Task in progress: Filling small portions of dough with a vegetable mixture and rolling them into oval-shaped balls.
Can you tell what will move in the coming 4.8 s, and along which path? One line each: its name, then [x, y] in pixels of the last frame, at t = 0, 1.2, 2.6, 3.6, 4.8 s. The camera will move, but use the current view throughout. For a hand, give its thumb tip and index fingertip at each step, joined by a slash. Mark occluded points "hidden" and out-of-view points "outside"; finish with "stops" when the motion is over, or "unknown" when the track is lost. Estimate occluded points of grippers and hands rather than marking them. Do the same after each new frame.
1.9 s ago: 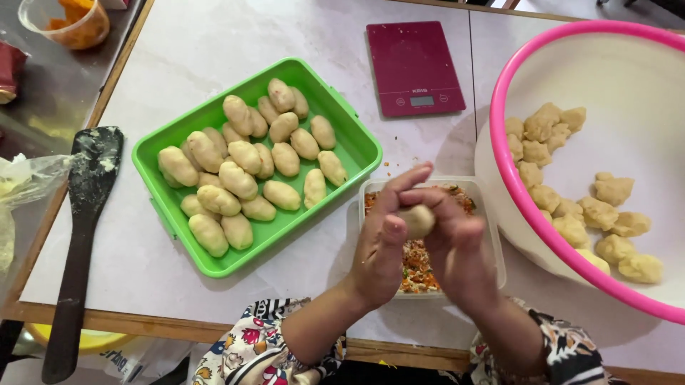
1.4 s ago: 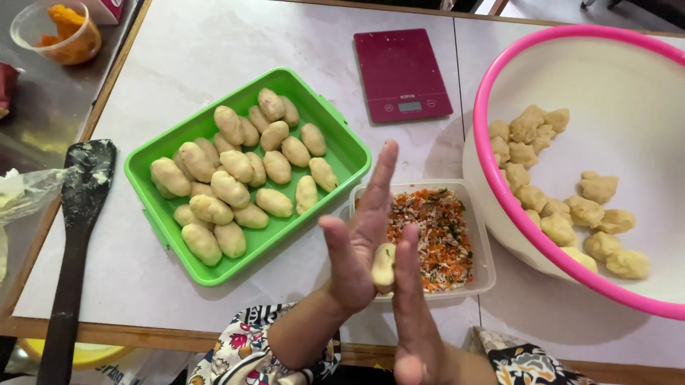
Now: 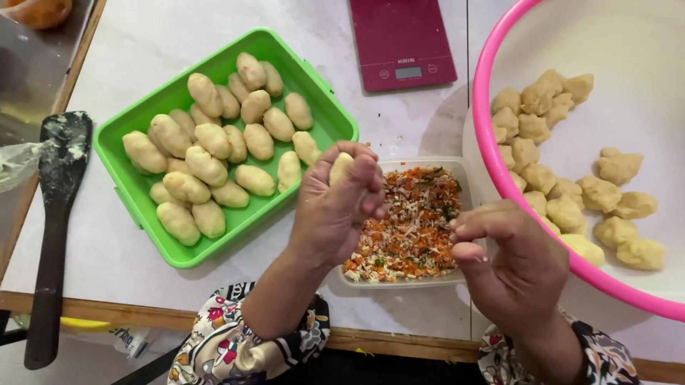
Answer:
oval filled dough ball: [341, 171] [355, 206] [404, 219] [403, 201] [387, 210]
left hand: [370, 161]/[367, 164] [337, 153]/[371, 168] [361, 172]/[428, 184] [357, 167]/[416, 154] [377, 177]/[389, 182]
right hand: [459, 245]/[462, 237] [609, 285]/[595, 256] [421, 228]/[423, 202] [398, 229]/[421, 201] [394, 243]/[410, 219]

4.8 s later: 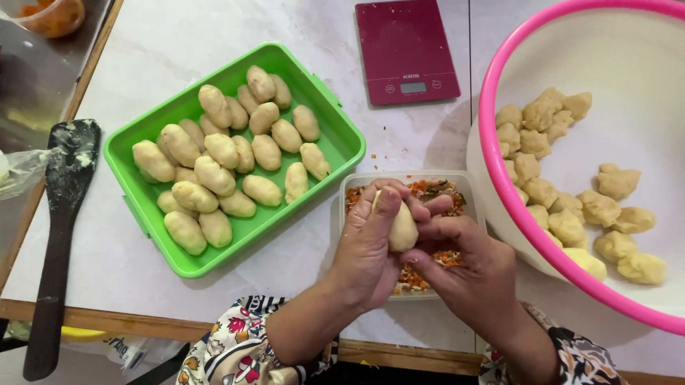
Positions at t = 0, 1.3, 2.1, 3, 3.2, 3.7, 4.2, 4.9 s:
oval filled dough ball: [397, 222] [398, 216] [392, 193] [236, 204] [255, 215] stops
left hand: [391, 191]/[402, 196] [372, 190]/[407, 188] [385, 194]/[390, 157] [241, 202]/[203, 191] [205, 191]/[192, 195] [360, 240]/[357, 234] [428, 221]/[425, 215] [397, 206]/[419, 202]
right hand: [405, 256]/[421, 232] [415, 246]/[437, 221] [446, 257]/[459, 220] [447, 222]/[453, 215] [439, 231]/[443, 227] [611, 161]/[593, 136] [595, 138]/[574, 87] [612, 269]/[595, 275]

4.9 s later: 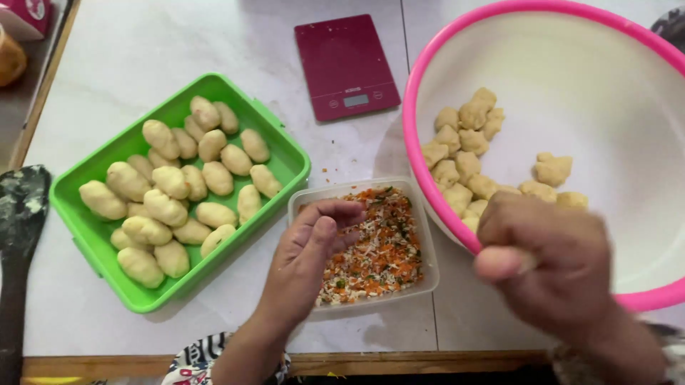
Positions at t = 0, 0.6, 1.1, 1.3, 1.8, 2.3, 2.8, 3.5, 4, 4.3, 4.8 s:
small portion of pale dough: hidden hidden [330, 278] [329, 282] [325, 279] [344, 258] [307, 236] [296, 227] [299, 245] [313, 248] [334, 260]
clear plastic tub of vegetable mixture: [363, 243] [363, 243] [363, 243] [363, 243] [363, 243] [363, 243] [363, 243] [347, 251] [332, 257] stops
pinch of chopped vegetable filling: hidden hidden hidden hidden hidden hidden hidden hidden [366, 264] [364, 247] [344, 253]
left hand: [331, 220]/[356, 212] [318, 243]/[369, 222] [314, 259]/[340, 206] [312, 263]/[346, 206] [291, 257]/[341, 213] [339, 277]/[351, 226] [319, 236]/[314, 222] [305, 248]/[297, 202] [305, 255]/[300, 221] [303, 248]/[316, 225] [329, 254]/[345, 232]
right hand: [487, 264]/[497, 267] outside/[339, 280] outside/[336, 278] outside/[333, 288] outside/[309, 283] [352, 262]/[353, 244] [414, 254]/[400, 257] [402, 274]/[387, 269] [368, 269]/[372, 265] [362, 260]/[354, 247] [342, 269]/[317, 253]

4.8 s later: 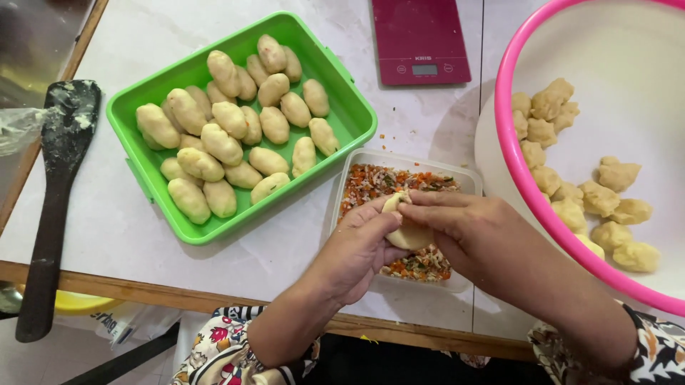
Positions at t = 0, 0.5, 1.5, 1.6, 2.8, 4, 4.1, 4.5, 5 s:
small portion of pale dough: [407, 222] [403, 217] [402, 213] [403, 215] [374, 204] [402, 218] [402, 219] [401, 213] [410, 208]
pinch of chopped vegetable filling: [420, 217] [399, 219] [406, 212] [408, 213] [378, 204] hidden hidden hidden hidden
left hand: [401, 216]/[418, 197] [396, 223]/[412, 192] [406, 214]/[408, 186] [408, 214]/[412, 187] [374, 205]/[379, 176] [411, 218]/[418, 197] [409, 218]/[417, 199] [402, 208]/[411, 187] [407, 208]/[425, 176]
right hand: [423, 230]/[396, 211] [427, 230]/[402, 206] [434, 222]/[455, 224] [428, 227]/[437, 224] [425, 226]/[422, 227] [414, 217]/[432, 202] [416, 217]/[418, 193] [406, 227]/[414, 196] [428, 233]/[429, 184]

